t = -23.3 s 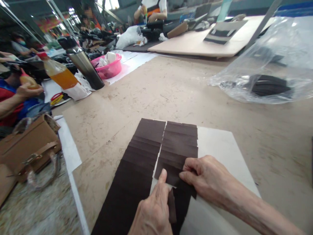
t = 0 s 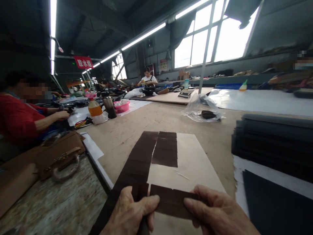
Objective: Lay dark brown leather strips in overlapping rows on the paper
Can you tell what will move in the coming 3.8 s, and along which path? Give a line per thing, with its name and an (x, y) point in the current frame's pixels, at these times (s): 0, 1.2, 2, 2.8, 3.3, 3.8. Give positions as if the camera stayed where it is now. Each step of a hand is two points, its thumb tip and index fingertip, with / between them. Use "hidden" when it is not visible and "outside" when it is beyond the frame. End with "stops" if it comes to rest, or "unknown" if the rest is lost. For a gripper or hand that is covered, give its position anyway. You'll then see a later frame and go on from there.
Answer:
dark brown leather strip: (174, 202) (163, 163) (165, 164) (165, 164) (164, 163) (163, 163)
bunch of dark brown leather strips: (142, 206) (145, 168) (154, 169) (155, 158) (155, 151) (156, 151)
left hand: (158, 194)/(148, 224) (150, 165)/(152, 170) (154, 167)/(159, 166) (158, 160)/(157, 163) (161, 157)/(157, 157) (160, 155)/(158, 154)
right hand: (184, 199)/(190, 212) (172, 162)/(172, 167) (175, 161)/(176, 163) (177, 162)/(176, 162) (170, 160)/(174, 164) (163, 172)/(165, 157)

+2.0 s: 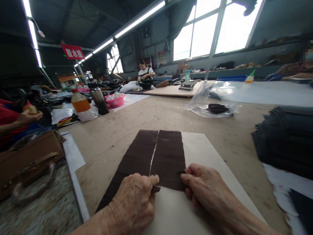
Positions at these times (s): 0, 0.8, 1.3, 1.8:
bunch of dark brown leather strips: (154, 189) (155, 172) (155, 159) (155, 159)
left hand: (154, 187)/(161, 182) (159, 175)/(157, 179) (163, 168)/(158, 167) (162, 166)/(159, 163)
right hand: (185, 176)/(186, 181) (186, 175)/(185, 176) (177, 173)/(182, 177) (168, 202)/(169, 170)

